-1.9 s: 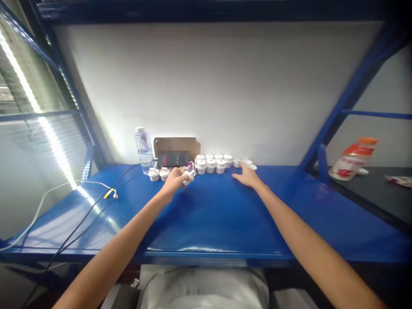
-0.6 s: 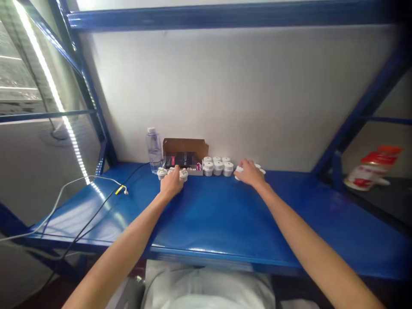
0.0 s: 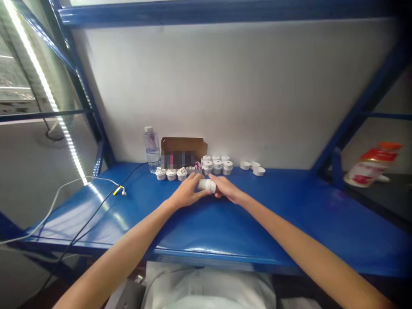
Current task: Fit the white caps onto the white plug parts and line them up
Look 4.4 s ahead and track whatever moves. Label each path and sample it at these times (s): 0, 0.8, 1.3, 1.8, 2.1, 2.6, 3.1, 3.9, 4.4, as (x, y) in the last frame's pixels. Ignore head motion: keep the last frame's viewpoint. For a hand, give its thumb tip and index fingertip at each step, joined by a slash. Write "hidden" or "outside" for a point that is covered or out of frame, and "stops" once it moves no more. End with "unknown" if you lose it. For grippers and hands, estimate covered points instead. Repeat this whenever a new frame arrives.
white plug part: (203, 185) (197, 180) (196, 179) (196, 178) (198, 179) (198, 179) (196, 180) (193, 175) (193, 173)
white plug part: (227, 170) (227, 170) (227, 170) (227, 170) (227, 170) (227, 170) (227, 170) (215, 191) (210, 181)
white round cap: (212, 185) (204, 181) (211, 175) (245, 166) (248, 168) (250, 168) stops
white round cap: (228, 164) (228, 164) (228, 164) (228, 164) (228, 164) (228, 164) (228, 164) (217, 183) (217, 182)
left hand: (212, 193)/(208, 183) (194, 171)/(195, 181) (196, 172)/(194, 180) (195, 172)/(197, 177) (195, 173)/(198, 179) (196, 174)/(199, 180) (199, 185)/(197, 179) (193, 179)/(190, 174) (212, 188)/(211, 182)
right hand: (208, 174)/(208, 187) (207, 186)/(199, 177) (217, 179)/(208, 172) (243, 172)/(246, 168) (246, 174)/(246, 169) (248, 173)/(257, 163) (227, 175)/(229, 161) (209, 180)/(216, 187) (211, 170)/(211, 184)

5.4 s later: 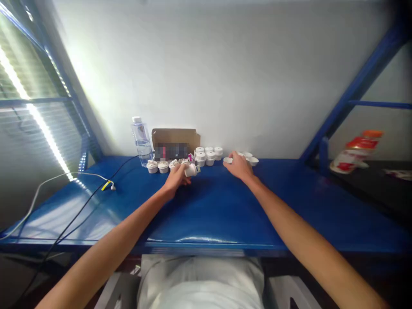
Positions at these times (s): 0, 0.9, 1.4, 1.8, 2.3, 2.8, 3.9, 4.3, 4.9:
white plug part: (191, 170) (189, 175) (171, 177) (147, 174) (196, 170) stops
white plug part: (218, 156) (218, 156) (220, 160) (217, 178) (214, 179) (209, 169) (197, 165) (197, 166) (175, 171)
white round cap: (218, 150) (218, 150) (220, 155) (219, 170) (215, 171) (217, 168) (228, 160) (231, 161) (231, 161)
left hand: (188, 167)/(189, 169) (192, 181)/(193, 172) (174, 182)/(170, 170) (152, 181)/(145, 170) (198, 175)/(194, 163) (212, 176)/(210, 168) (195, 159)/(195, 165) (196, 170)/(200, 165) (177, 176)/(173, 168)
right hand: (225, 163)/(229, 159) (219, 167)/(219, 153) (219, 160)/(219, 154) (214, 172)/(217, 173) (209, 173)/(211, 172) (214, 157)/(209, 168) (221, 165)/(224, 162) (214, 171)/(217, 163) (214, 169)/(215, 154)

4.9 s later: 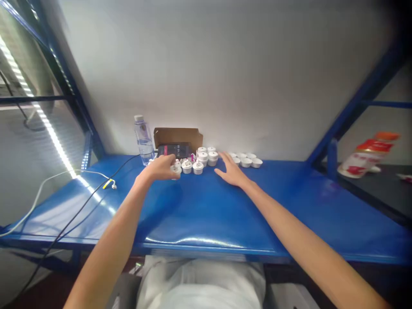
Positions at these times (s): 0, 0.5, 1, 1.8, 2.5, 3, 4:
white plug part: (176, 171) (148, 174) stops
white plug part: (212, 161) (211, 164) (208, 169) (199, 172) (206, 171) (197, 167) (187, 170)
white round cap: (213, 155) (216, 166) (214, 171) (208, 171) (213, 173) (205, 166) (221, 161)
left hand: (178, 176)/(175, 168) (152, 178)/(147, 170) (154, 175)/(146, 168) (210, 175)/(200, 170) (208, 179)/(208, 169) (198, 159)/(195, 170) (190, 170)/(190, 165)
right hand: (216, 169)/(218, 154) (216, 166)/(220, 162) (212, 174)/(213, 167) (209, 162)/(202, 170) (209, 161)/(206, 172) (204, 172)/(205, 167) (215, 174)/(216, 168)

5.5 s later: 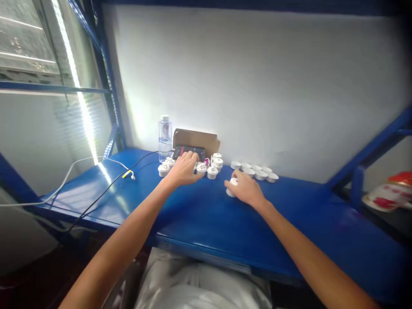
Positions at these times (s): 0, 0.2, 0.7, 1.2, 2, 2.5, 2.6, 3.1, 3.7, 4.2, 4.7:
white plug part: (230, 191) (223, 186) (220, 173) (209, 176) (200, 175) (192, 172) stops
white plug part: (218, 167) (218, 167) (218, 167) (218, 167) (218, 167) (222, 170) (224, 176) (217, 175) (215, 184) (205, 179) (203, 178)
white round cap: (234, 183) (229, 185) (226, 173) (238, 174) (240, 169) stops
white round cap: (218, 162) (218, 162) (218, 162) (218, 162) (218, 162) (222, 166) (226, 170) (224, 177) (227, 174) (225, 169) (229, 163)
left hand: (203, 176)/(200, 165) (229, 196)/(224, 183) (219, 167)/(215, 176) (211, 176)/(207, 170) (200, 181)/(201, 172) (195, 177)/(197, 166) (204, 180)/(205, 169) (225, 178)/(215, 173) (217, 187)/(214, 178) (205, 184)/(206, 177) (204, 181)/(205, 175)
right hand: (227, 179)/(232, 180) (225, 174)/(226, 188) (222, 176)/(222, 173) (235, 178)/(239, 176) (232, 180)/(231, 174) (221, 171)/(221, 163) (223, 173)/(226, 169) (223, 166)/(219, 176) (224, 178)/(228, 172) (219, 182)/(222, 179) (221, 178)/(222, 170)

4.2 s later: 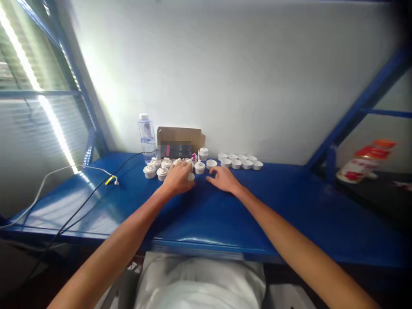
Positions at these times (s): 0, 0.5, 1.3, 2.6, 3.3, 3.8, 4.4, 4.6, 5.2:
white plug part: (203, 156) (203, 156) (207, 164) (197, 171) (201, 178) stops
white round cap: (212, 164) (215, 158) hidden (213, 155) stops
white round cap: (203, 151) (203, 151) (206, 158) (203, 170) (216, 167) (213, 162) stops
right hand: (207, 177)/(210, 174) (209, 173)/(209, 165) (206, 159)/(208, 157) (203, 177)/(204, 169) (214, 172)/(224, 172) (213, 175)/(212, 168) (211, 175)/(211, 170) (207, 178)/(208, 176) (202, 175)/(200, 171)

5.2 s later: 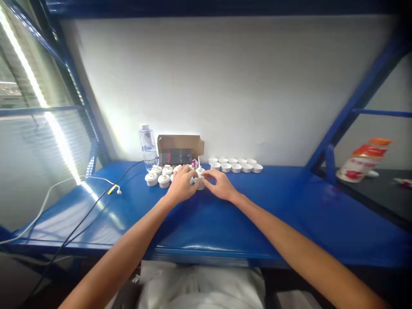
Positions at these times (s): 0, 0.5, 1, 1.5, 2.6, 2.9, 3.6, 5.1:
white plug part: (200, 183) (201, 185) (199, 183) (200, 182) (201, 183) (201, 183) (199, 183) (199, 173)
white round cap: (216, 166) (216, 166) (216, 166) (216, 166) (216, 166) (216, 166) hidden (208, 174)
left hand: (198, 181)/(198, 178) (201, 182)/(201, 178) (198, 182)/(201, 179) (198, 184)/(203, 179) (199, 185)/(206, 182) (200, 184)/(205, 181) (203, 187)/(198, 180) (202, 173)/(201, 171)
right hand: (203, 181)/(200, 177) (203, 180)/(202, 182) (202, 180)/(201, 178) (203, 181)/(204, 181) (205, 183)/(207, 183) (205, 182)/(207, 183) unknown

